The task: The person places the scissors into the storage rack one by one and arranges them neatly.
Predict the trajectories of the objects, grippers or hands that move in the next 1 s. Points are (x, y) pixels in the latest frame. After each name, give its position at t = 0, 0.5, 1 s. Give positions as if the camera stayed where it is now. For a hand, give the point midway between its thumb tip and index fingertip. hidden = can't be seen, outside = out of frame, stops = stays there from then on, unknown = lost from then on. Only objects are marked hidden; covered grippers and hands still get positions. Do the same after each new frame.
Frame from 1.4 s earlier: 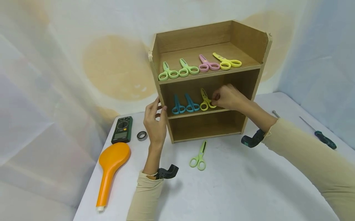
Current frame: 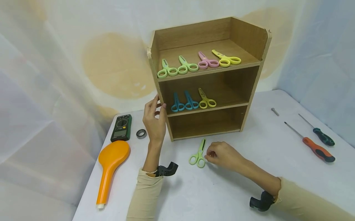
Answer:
light green scissors: (199, 155) (200, 156) (212, 156)
right hand: (208, 157) (207, 161) (222, 160)

